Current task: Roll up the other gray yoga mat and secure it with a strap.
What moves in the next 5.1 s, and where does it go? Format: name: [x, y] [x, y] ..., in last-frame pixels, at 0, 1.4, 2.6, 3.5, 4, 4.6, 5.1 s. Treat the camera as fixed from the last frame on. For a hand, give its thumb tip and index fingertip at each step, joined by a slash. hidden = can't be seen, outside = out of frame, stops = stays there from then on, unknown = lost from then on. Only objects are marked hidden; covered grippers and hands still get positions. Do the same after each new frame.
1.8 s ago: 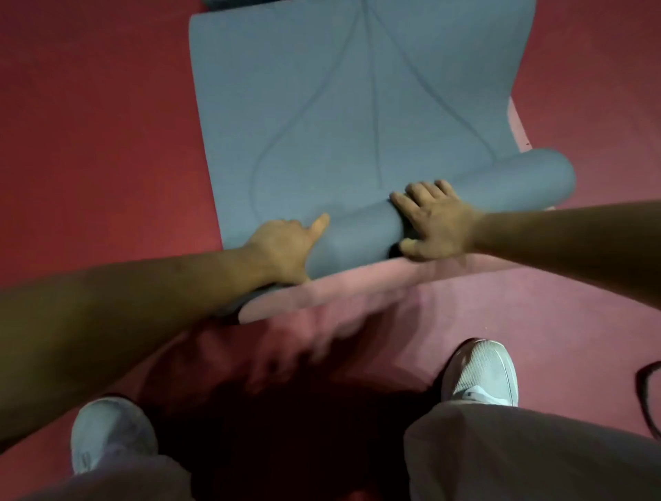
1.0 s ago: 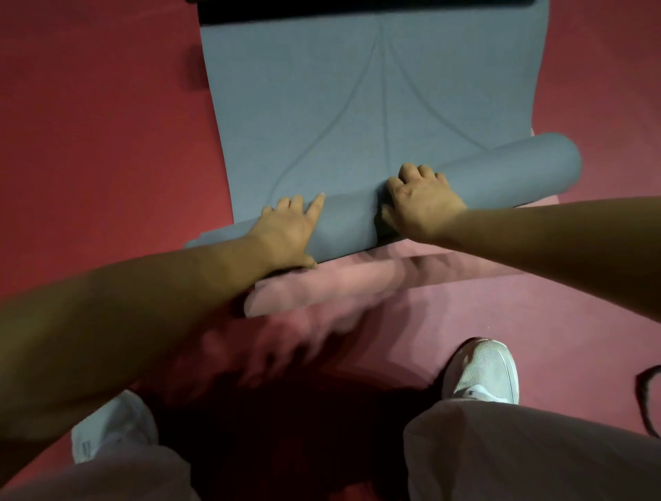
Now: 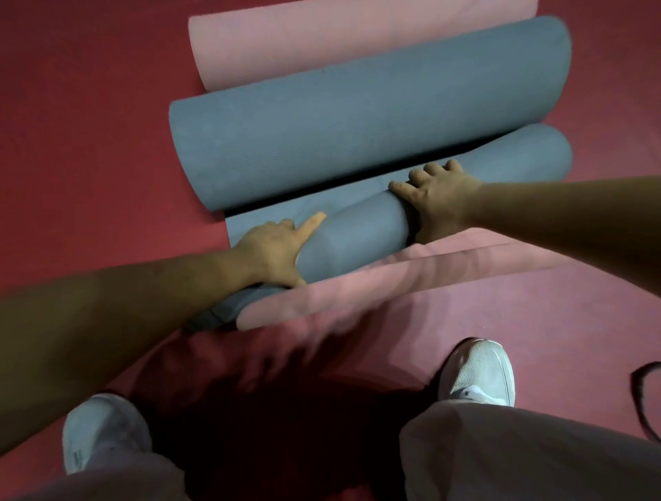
gray yoga mat: [367, 191] [340, 216] [328, 207] [334, 179] [330, 175] [336, 223] [333, 224]
left hand: [306, 290]/[319, 212] [265, 322]/[278, 259] [249, 165]/[236, 133] [277, 223]/[278, 203] [273, 266]/[278, 182] [269, 304]/[285, 227] [263, 176]/[239, 142]
right hand: [412, 246]/[393, 182] [384, 281]/[366, 210] [372, 268]/[351, 225] [356, 179]/[354, 170] [360, 238]/[346, 168] [358, 261]/[337, 204] [369, 278]/[346, 224]

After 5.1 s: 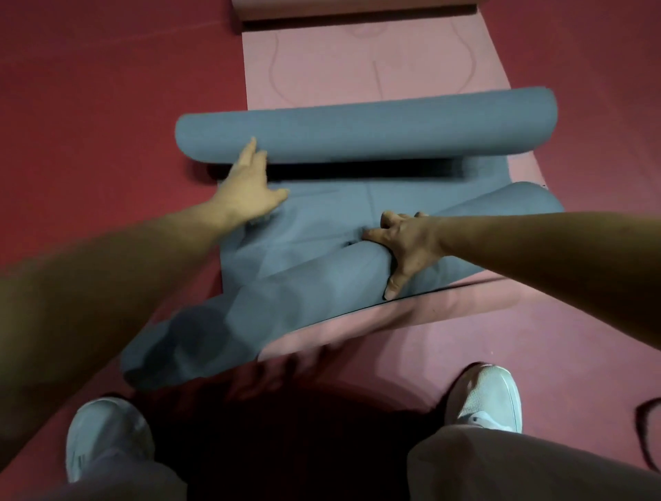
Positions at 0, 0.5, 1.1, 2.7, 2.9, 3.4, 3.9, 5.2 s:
gray yoga mat: [351, 243] [356, 210] [344, 244] [339, 243] [339, 220] [342, 214] [350, 200] [353, 207]
left hand: [285, 192]/[265, 158] [322, 284]/[312, 211] [311, 297]/[313, 242] [300, 290]/[304, 229] [278, 221]/[284, 192] [297, 248]/[303, 187] [287, 211]/[296, 174] [300, 185]/[290, 178]
right hand: [384, 298]/[362, 243] [351, 193]/[363, 167] [374, 273]/[356, 223] [370, 263]/[356, 219] [347, 196]/[366, 178] [336, 193]/[359, 184] [344, 220]/[353, 163] [348, 226]/[354, 166]

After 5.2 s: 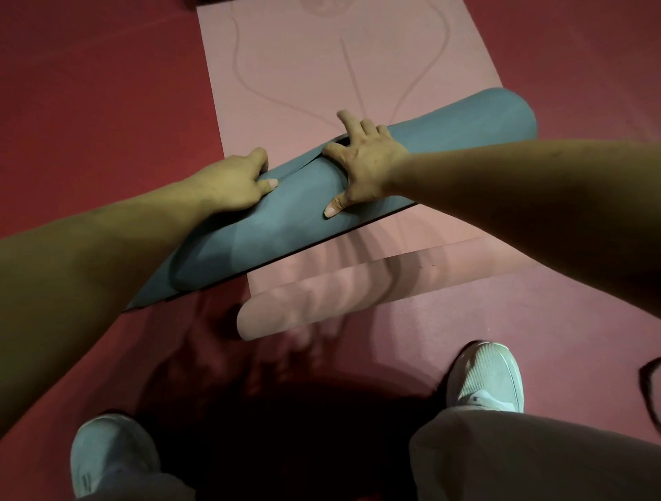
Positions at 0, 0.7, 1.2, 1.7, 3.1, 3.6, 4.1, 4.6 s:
gray yoga mat: [330, 196] [357, 196] [367, 219] [374, 230] hidden hidden hidden hidden
left hand: [273, 180]/[263, 174] [328, 252]/[323, 165] [353, 207]/[345, 182] [367, 242]/[336, 205] unknown
right hand: [326, 217]/[328, 154] [382, 149]/[400, 181] [387, 183]/[403, 217] [395, 191]/[394, 226] unknown

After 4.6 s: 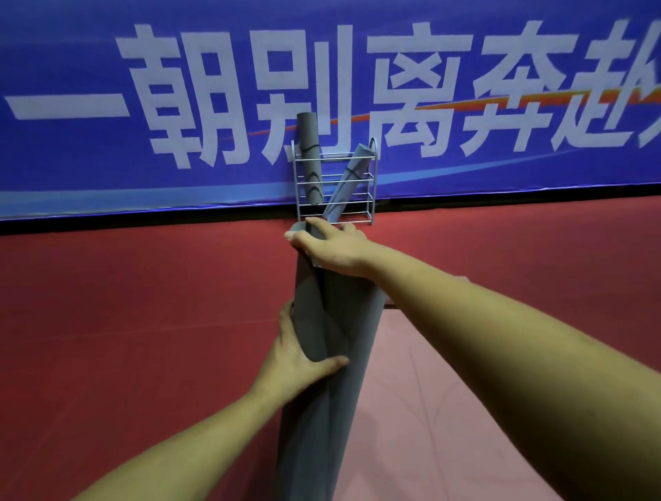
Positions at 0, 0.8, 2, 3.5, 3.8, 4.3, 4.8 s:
gray yoga mat: [322, 377] [338, 394] [349, 382] [397, 409] [428, 410] [453, 454] outside
left hand: [350, 361]/[296, 299] [376, 356]/[323, 280] [316, 324]/[329, 306] [442, 408]/[397, 319] [493, 426]/[454, 339] outside/[529, 414] outside/[564, 485]
right hand: [284, 232]/[303, 217] [323, 286]/[334, 261] [372, 320]/[392, 304] [412, 298]/[423, 281] [534, 307]/[525, 333] outside outside

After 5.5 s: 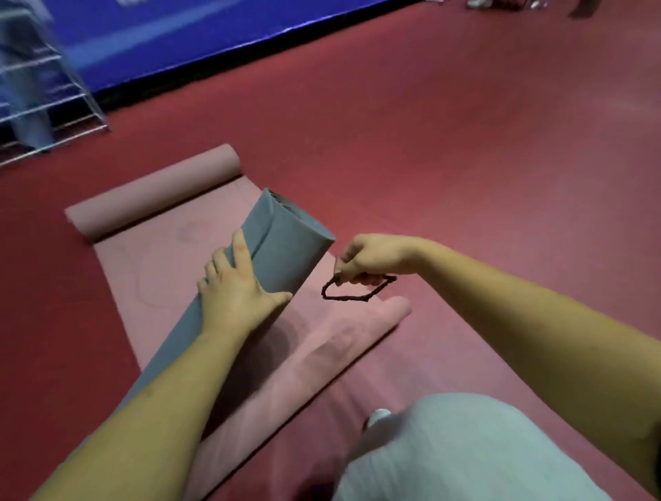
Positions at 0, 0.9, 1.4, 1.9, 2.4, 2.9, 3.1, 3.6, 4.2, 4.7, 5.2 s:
gray yoga mat: [212, 331] [37, 392] outside [22, 413] [10, 416] [2, 408] outside outside outside outside outside
black loop strap: [357, 289] outside outside outside hidden outside outside outside outside outside outside
left hand: [294, 296]/[236, 232] [1, 368]/[25, 263] [73, 313]/outside [104, 376]/outside [13, 373]/outside [10, 368]/outside outside outside outside outside outside
right hand: [342, 280]/[342, 282] [63, 187]/[59, 193] outside [50, 185]/[91, 189] [111, 218]/[112, 216] [134, 201]/[137, 198] [145, 266]/[128, 250] [86, 291]/[72, 299] [57, 285]/[28, 293] outside [47, 384]/[25, 392]

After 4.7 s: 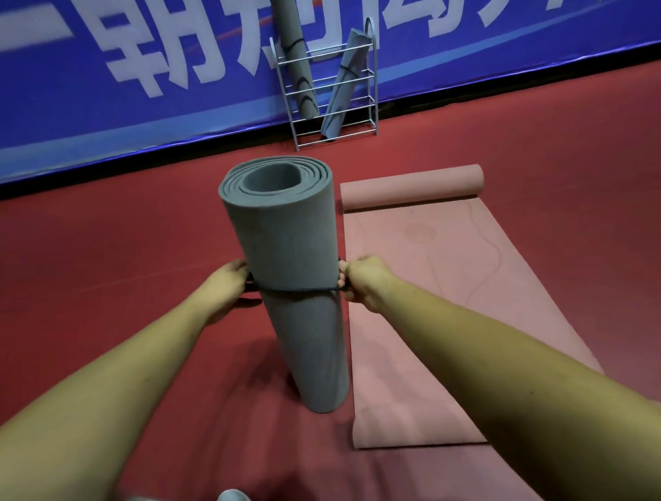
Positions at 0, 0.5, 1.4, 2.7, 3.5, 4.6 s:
gray yoga mat: [297, 289] [295, 292] [323, 239] outside outside outside
black loop strap: [297, 289] [301, 320] [321, 239] outside outside outside
left hand: [254, 269]/[270, 266] [256, 304]/[267, 301] [312, 224]/[309, 220] outside outside outside
right hand: [341, 267]/[340, 271] [346, 299]/[342, 297] [330, 239]/[334, 225] outside outside outside

